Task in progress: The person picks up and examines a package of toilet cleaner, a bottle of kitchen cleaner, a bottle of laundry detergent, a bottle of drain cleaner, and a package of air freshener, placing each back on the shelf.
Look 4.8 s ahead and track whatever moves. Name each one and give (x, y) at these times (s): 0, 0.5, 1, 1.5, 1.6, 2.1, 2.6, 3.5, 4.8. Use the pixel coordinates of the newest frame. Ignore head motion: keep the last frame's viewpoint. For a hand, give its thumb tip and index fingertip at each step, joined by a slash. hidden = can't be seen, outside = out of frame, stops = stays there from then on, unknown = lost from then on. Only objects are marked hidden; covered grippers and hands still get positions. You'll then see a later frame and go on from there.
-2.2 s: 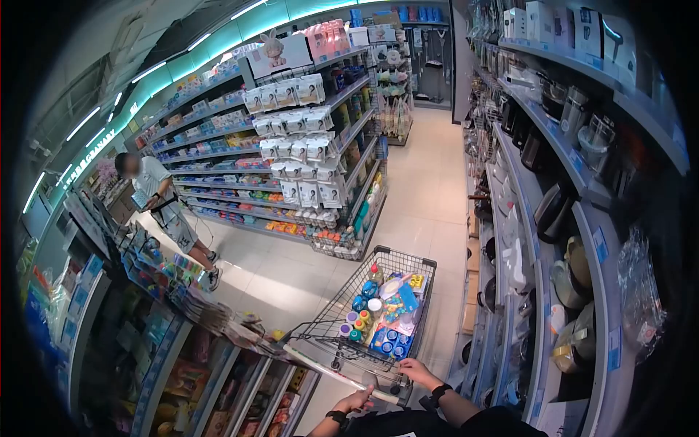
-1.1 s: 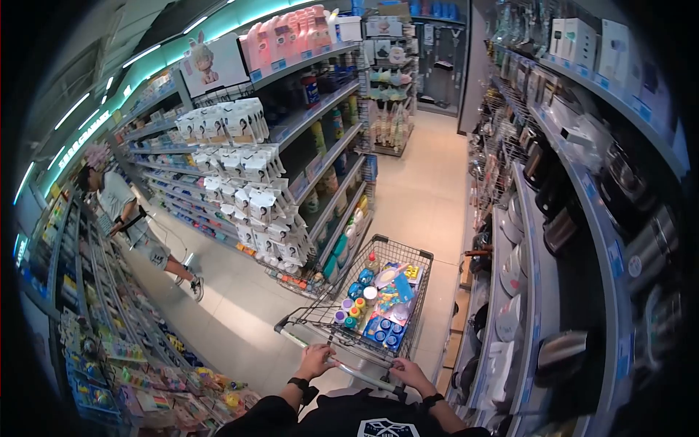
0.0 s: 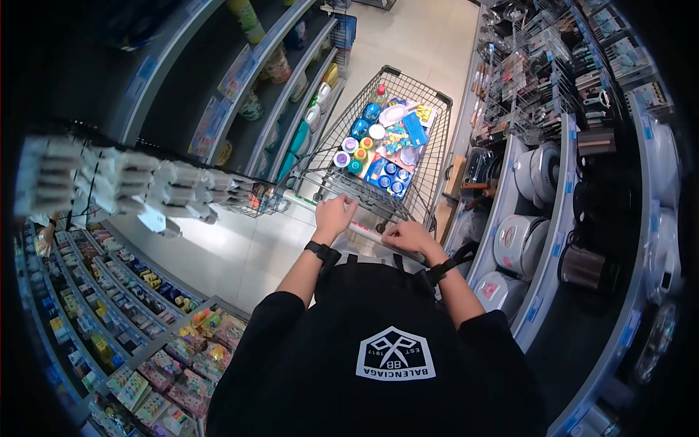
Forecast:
wire shopping cart: (377, 153) (397, 113) (383, 100) (374, 108) (374, 110) (371, 124) (412, 106) stops
blue toilet cleaner four-pack: (389, 177) (389, 177) (385, 172) (381, 169) (380, 166) (391, 152) (334, 158) (334, 181) (296, 175)
left hand: (355, 204)/(347, 207) (368, 152)/(360, 161) (355, 136)/(350, 141) (344, 137)/(338, 145) (342, 138)/(334, 147) (339, 140)/(328, 148) (261, 214)/(283, 165) (373, 236)/(358, 208) (326, 276)/(322, 187)
right hand: (385, 240)/(388, 237) (409, 125)/(408, 127) (391, 152)/(399, 165) (384, 150)/(391, 160) (383, 146)/(390, 154) (400, 148)/(397, 144) (354, 201)/(352, 172) (464, 180)/(425, 165) (429, 238)/(399, 227)

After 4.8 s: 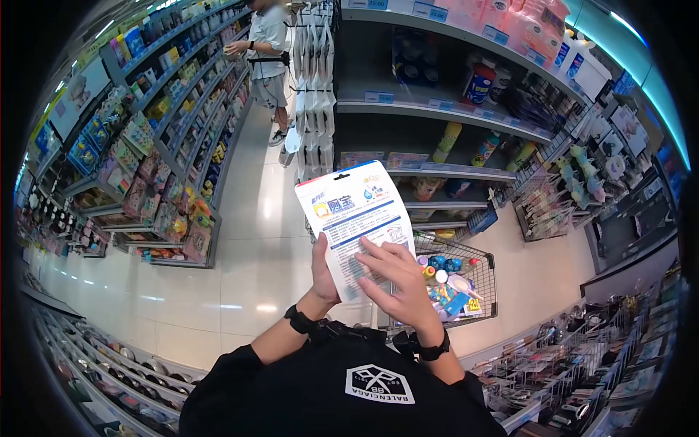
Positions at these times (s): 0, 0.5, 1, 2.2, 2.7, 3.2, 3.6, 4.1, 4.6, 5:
wire shopping cart: (453, 286) (453, 286) (453, 286) (453, 286) (453, 286) (453, 286) (425, 276) (418, 269) (419, 266) (446, 256)
blue toilet cleaner four-pack: (356, 227) (369, 245) (381, 263) (369, 245) (376, 252) (398, 230) (426, 81) (409, 64) (418, 89) hidden
left hand: (320, 231)/(362, 218) (310, 246)/(353, 235) (366, 285)/(367, 263) (349, 267)/(362, 252) (343, 263)/(356, 252) (373, 242)/(378, 231) (388, 266)/(385, 260) (370, 273)/(377, 270) (381, 274)/(381, 266) (386, 271)/(385, 269)
right hand: (365, 281)/(364, 252) (393, 276)/(392, 263) (402, 283)/(401, 276) (371, 314)/(373, 300) (418, 279)/(431, 255) (429, 256)/(435, 226) (445, 100)/(455, 99) (426, 70)/(442, 65) (463, 130)/(464, 124) (428, 287)/(427, 288)

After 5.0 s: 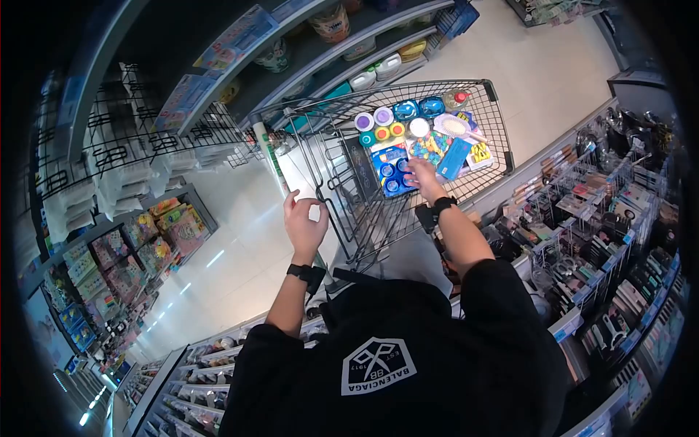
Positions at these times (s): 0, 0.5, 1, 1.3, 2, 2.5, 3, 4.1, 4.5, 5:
wire shopping cart: (393, 164) (394, 135) (376, 134) (375, 141) (445, 254) stops
blue toilet cleaner four-pack: (394, 172) (393, 173) (394, 171) (393, 170) (373, 209) (275, 285) (285, 320) (268, 358) (271, 346) (321, 289)
left hand: (321, 206)/(318, 205) (319, 206)/(318, 203) (318, 207)/(316, 207) (317, 208)/(316, 206) (317, 217)/(308, 209) (244, 351)/(237, 318) (230, 370)/(230, 339) (235, 350)/(318, 385) (230, 354)/(314, 367) (275, 322)/(258, 274)
right hand: (409, 162)/(409, 161) (386, 177)/(389, 185) (386, 172)/(384, 177) (390, 172)/(385, 175) (371, 271)/(384, 242) (349, 362)/(350, 308) (350, 386)/(353, 343) (292, 414)/(276, 423) (299, 404)/(289, 413) (347, 364)/(352, 334)

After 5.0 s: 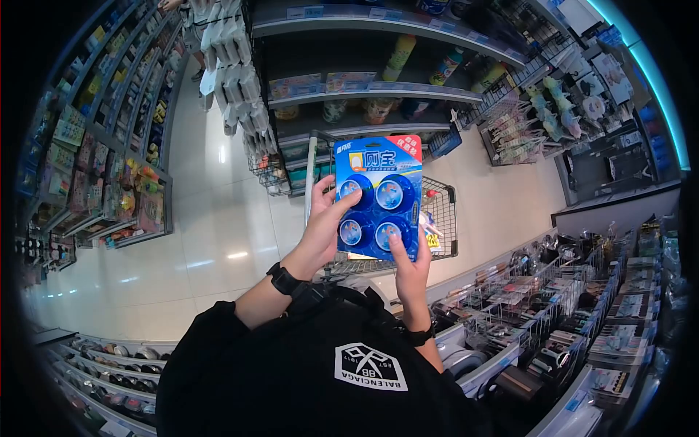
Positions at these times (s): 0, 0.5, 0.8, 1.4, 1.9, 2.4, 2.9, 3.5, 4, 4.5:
wire shopping cart: (428, 219) (428, 219) (428, 219) (428, 219) (428, 219) (428, 219) (428, 219) (428, 219) (428, 219) (399, 197)
blue toilet cleaner four-pack: (377, 199) (378, 203) (384, 201) (413, 236) (412, 198) (416, 147) outside outside outside outside
left hand: (355, 192)/(335, 179) (358, 201)/(361, 192) (361, 204)/(363, 190) (392, 250)/(405, 235) (400, 215)/(380, 183) (410, 185)/(388, 159) outside outside (341, 122)/(337, 109) (319, 192)/(307, 185)
right hand: (394, 235)/(399, 217) (416, 240)/(417, 217) (415, 249)/(417, 221) (427, 245)/(437, 229) (421, 233)/(425, 198) (434, 205)/(433, 177) (432, 238)/(433, 228) (419, 268)/(423, 258) (416, 252)/(418, 243) (386, 205)/(392, 197)

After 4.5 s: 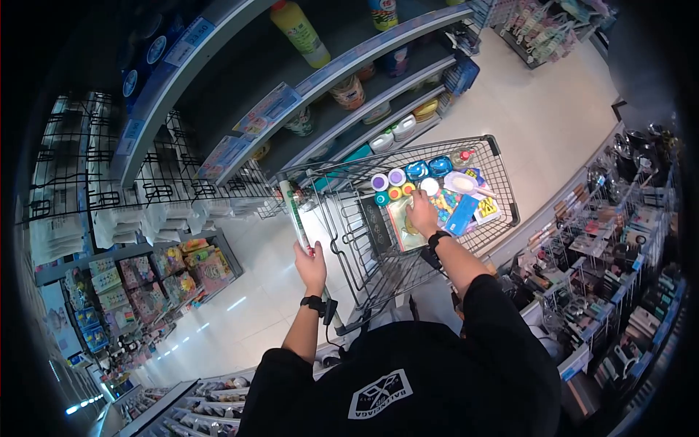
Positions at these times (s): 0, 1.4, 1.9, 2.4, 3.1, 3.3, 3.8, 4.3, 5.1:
wire shopping cart: (410, 213) (381, 305) (381, 305) (400, 253) (431, 223) (444, 211) (473, 194) (480, 168) (504, 177)
yellow bottle with red cap: (408, 190) (426, 274) (330, 278) (245, 330) (246, 325) (254, 314) (267, 307) (294, 279) (376, 247)
left hand: (316, 243)/(302, 239) (372, 331)/(350, 302) (323, 370)/(326, 344) (276, 385)/(259, 361) (277, 383)/(258, 353) (287, 379)/(269, 348) (312, 362)/(292, 327) (330, 337)/(316, 293) (331, 286)/(398, 299)
right hand: (408, 208)/(413, 194) (471, 360)/(466, 336) (415, 273)/(404, 260) (319, 324)/(321, 312) (342, 298)/(350, 294) (358, 288)/(366, 281) (409, 261)/(406, 242) (436, 243)/(439, 215) (419, 329)/(376, 240)

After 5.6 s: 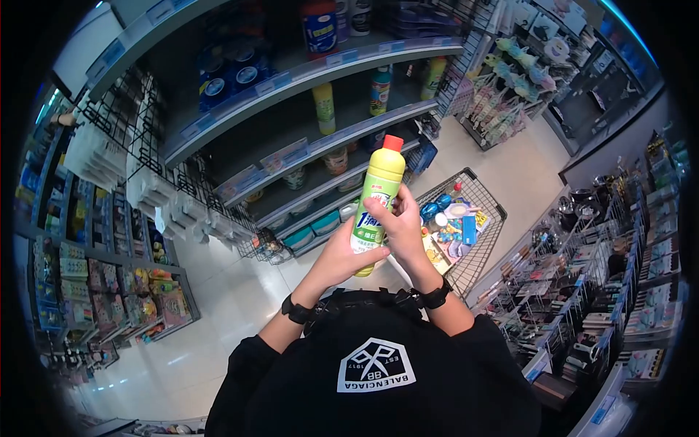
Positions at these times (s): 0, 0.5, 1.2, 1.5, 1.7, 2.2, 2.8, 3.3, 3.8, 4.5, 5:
yellow bottle with red cap: (377, 205) (324, 236) (365, 187) (397, 187) (405, 182) (416, 163) (366, 96) (335, 101) stops
left hand: (387, 251)/(379, 224) (314, 212)/(308, 184) (316, 163)/(316, 144) (326, 108)/(324, 101) (332, 99)/(324, 92) (329, 94)/(321, 91) (330, 88)/(317, 88) (323, 92)/(312, 101) (331, 114)/(311, 90) (365, 193)/(361, 187) (345, 206)/(343, 199)
right hand: (367, 202)/(376, 191) (315, 245)/(307, 213) (345, 189)/(368, 179) (378, 188)/(402, 177) (388, 184)/(409, 172) (401, 164)/(418, 155) (355, 95)/(374, 90) (332, 108)/(337, 94) (377, 126)/(378, 120) (423, 245)/(425, 253) (422, 244)/(427, 251)

